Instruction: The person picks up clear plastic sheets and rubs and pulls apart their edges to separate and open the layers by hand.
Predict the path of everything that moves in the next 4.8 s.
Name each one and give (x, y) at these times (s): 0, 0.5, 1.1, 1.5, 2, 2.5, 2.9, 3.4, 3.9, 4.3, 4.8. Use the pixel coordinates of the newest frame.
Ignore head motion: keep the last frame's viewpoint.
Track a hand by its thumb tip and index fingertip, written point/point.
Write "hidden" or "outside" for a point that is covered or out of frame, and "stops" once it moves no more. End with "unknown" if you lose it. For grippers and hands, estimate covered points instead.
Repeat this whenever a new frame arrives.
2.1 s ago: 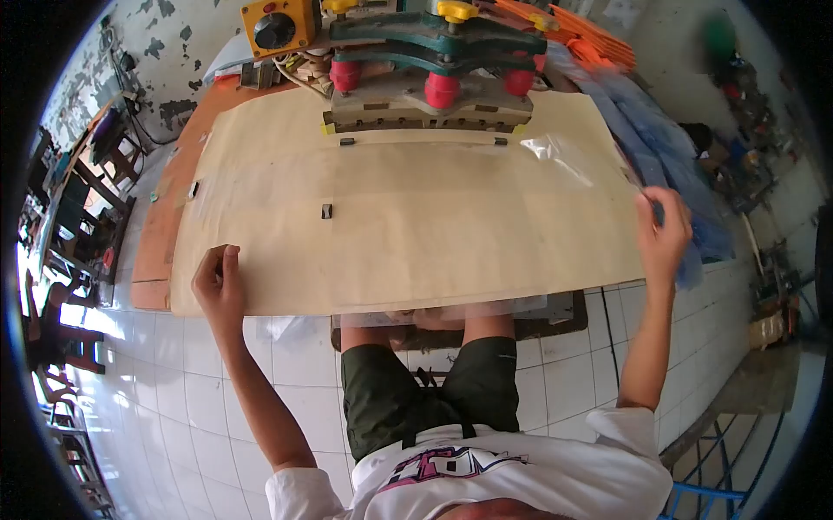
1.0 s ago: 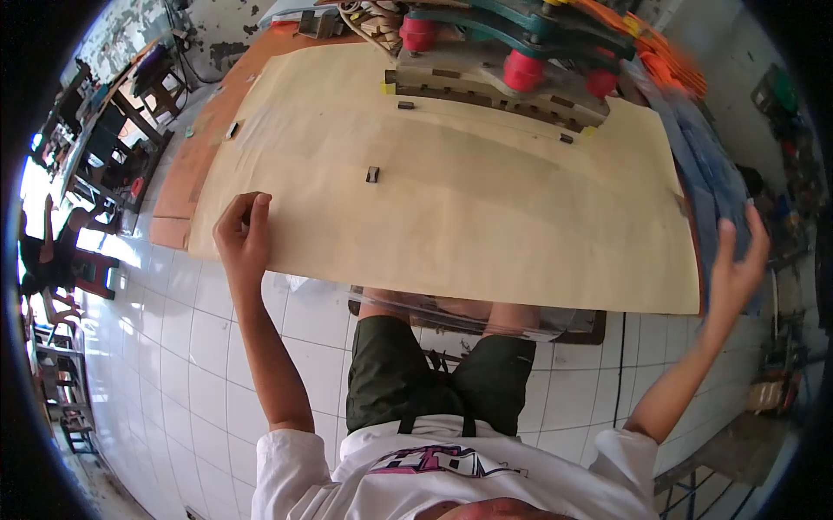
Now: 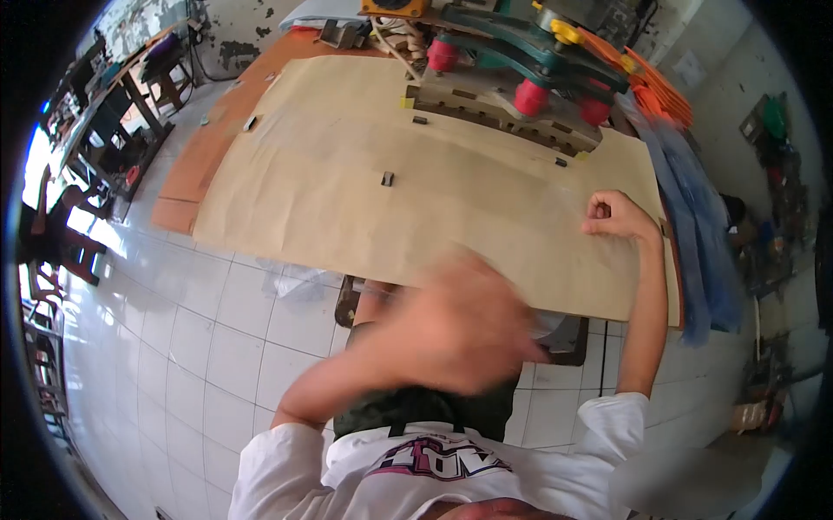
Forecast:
clear plastic sheet: (436, 224) (441, 228) (461, 213) (495, 220) (555, 249) (540, 288) (556, 323) (553, 329) (469, 285) (459, 277) (482, 277)
left hand: (509, 350)/(505, 344) outside (491, 375)/(506, 363) (400, 135)/(402, 87) (410, 125)/(397, 135) (333, 174)/(313, 181) (306, 236)/(319, 228) (331, 249)/(325, 224) (427, 199)/(416, 204) (455, 176)/(446, 180) (517, 249)/(507, 247)
right hand: (584, 235)/(593, 221) (584, 223)/(593, 215) (610, 209)/(615, 204) (665, 195)/(669, 187) (723, 240)/(717, 240) (717, 274)/(703, 274) (726, 289)/(712, 286) (709, 288)/(698, 285) unknown

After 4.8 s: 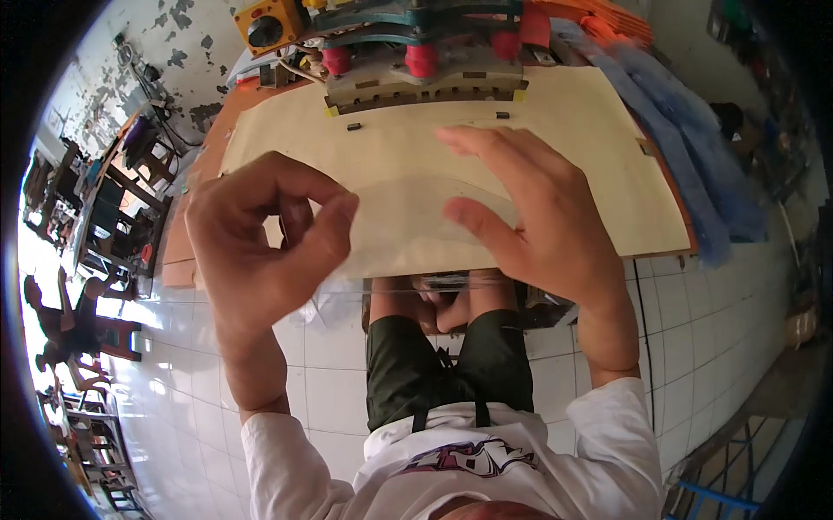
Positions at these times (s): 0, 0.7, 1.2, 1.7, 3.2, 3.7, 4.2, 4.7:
clear plastic sheet: (423, 247) (413, 260) (420, 238) (437, 220) (468, 203) (440, 182) stops
left hand: (341, 204)/(326, 205) (339, 234)/(328, 210) (345, 210)/(337, 186) (369, 178)/(363, 157) (413, 133)/(414, 137) (400, 148)/(406, 151) (394, 152)/(404, 153) (399, 153)/(402, 157)
right hand: (462, 192)/(465, 160) (486, 176)/(461, 162) (500, 158)/(473, 149) (531, 156)/(502, 150) (444, 139)/(450, 138) (441, 138)/(445, 143) (447, 138)/(454, 148) (448, 139)/(457, 153)

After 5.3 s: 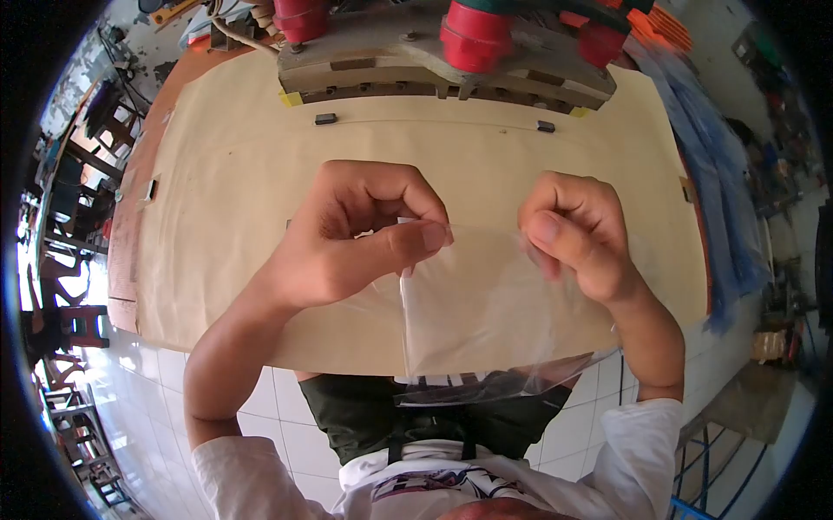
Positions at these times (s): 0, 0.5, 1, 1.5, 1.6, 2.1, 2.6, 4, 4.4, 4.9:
clear plastic sheet: (475, 309) (471, 308) (482, 307) (485, 311) (484, 313) (489, 312) (494, 312) (471, 294) (475, 289) (466, 300)
left hand: (436, 236)/(435, 241) (428, 234)/(432, 239) (425, 235)/(430, 242) (424, 233)/(429, 241) (424, 233)/(429, 242) (421, 231)/(430, 238) (421, 234)/(430, 237) (420, 193)/(430, 214) (352, 153)/(381, 144) (449, 270)/(441, 187)
right hand: (533, 220)/(530, 247) (542, 244)/(527, 227) (545, 237)/(515, 223) (553, 221)/(519, 208) (552, 223)/(517, 209) (561, 213)/(525, 202) (553, 180)/(534, 172) (550, 192)/(540, 214) (548, 194)/(537, 215) (519, 217)/(519, 222)

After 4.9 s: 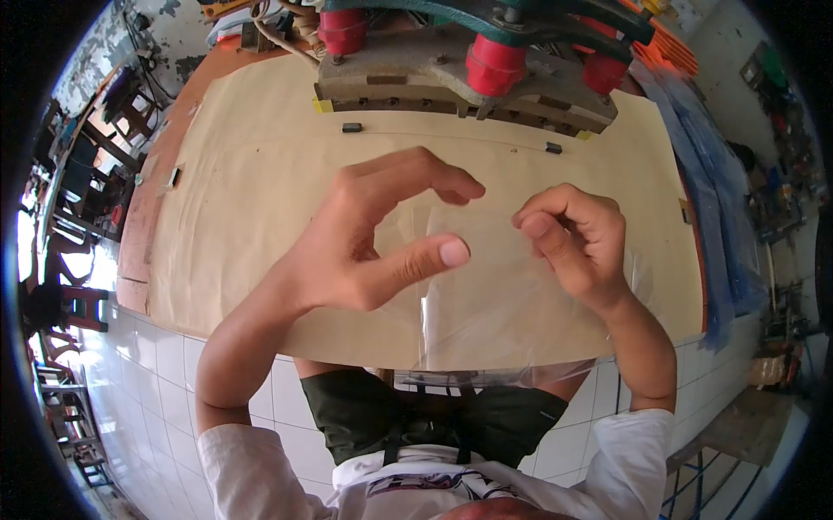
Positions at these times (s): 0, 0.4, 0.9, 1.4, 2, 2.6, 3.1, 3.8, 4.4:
clear plastic sheet: (475, 292) (476, 304) (471, 308) (465, 310) (463, 310) (463, 309) (468, 310) stops
left hand: (466, 255)/(460, 191) (461, 266)/(453, 238) (453, 251)/(457, 242) (457, 256)/(448, 253) (459, 254)/(449, 252) (455, 256)/(451, 253) (457, 256)/(452, 254) (448, 261)/(437, 260) (414, 230)/(406, 231)
right hand: (525, 222)/(524, 227) (522, 232)/(512, 228) (520, 237)/(512, 231) (516, 255)/(510, 225) (513, 258)/(495, 226) (510, 259)/(491, 226) (511, 259)/(491, 230) (505, 240)/(517, 237) (554, 254)/(553, 254)

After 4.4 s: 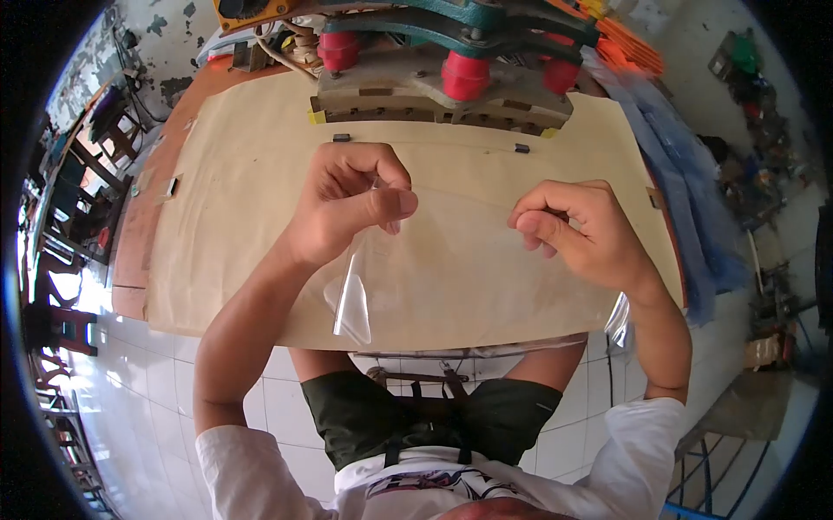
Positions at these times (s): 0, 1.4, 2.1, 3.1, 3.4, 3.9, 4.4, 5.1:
clear plastic sheet: (456, 276) (466, 304) (447, 302) (446, 294) (466, 295) (472, 294) (464, 308) (492, 428)
left hand: (404, 204)/(398, 206) (436, 250)/(445, 229) (438, 218)/(425, 213) (426, 199)/(412, 209) (349, 167)/(360, 188) (234, 378)/(244, 387) (423, 442)/(438, 420) (473, 387)/(459, 396)
right hand: (523, 221)/(523, 224) (528, 226)/(524, 222) (503, 230)/(501, 223) (521, 218)/(517, 213) (559, 218)/(551, 216) (577, 208)/(569, 209) (554, 237)/(547, 239) (567, 362)/(566, 353)

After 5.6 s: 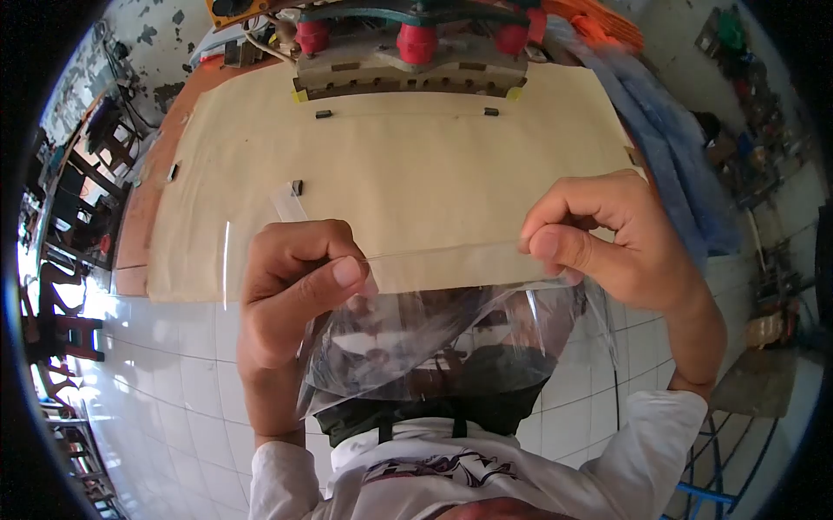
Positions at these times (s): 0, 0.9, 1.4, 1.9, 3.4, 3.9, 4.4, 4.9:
clear plastic sheet: (429, 325) (395, 319) (392, 305) (400, 300) (413, 334) (390, 276) (374, 255) (378, 254)
left hand: (359, 268)/(359, 292) (361, 270)/(362, 263) (370, 258)/(370, 256) (380, 250)/(381, 250) (404, 284)/(398, 275) outside/(234, 509) outside outside
right hand: (537, 246)/(533, 249) (503, 249)/(450, 236) (513, 238)/(453, 237) (520, 234)/(457, 237) (451, 258)/(458, 254) (457, 212)/(461, 207) (452, 183)/(458, 182) (462, 187)/(468, 186)

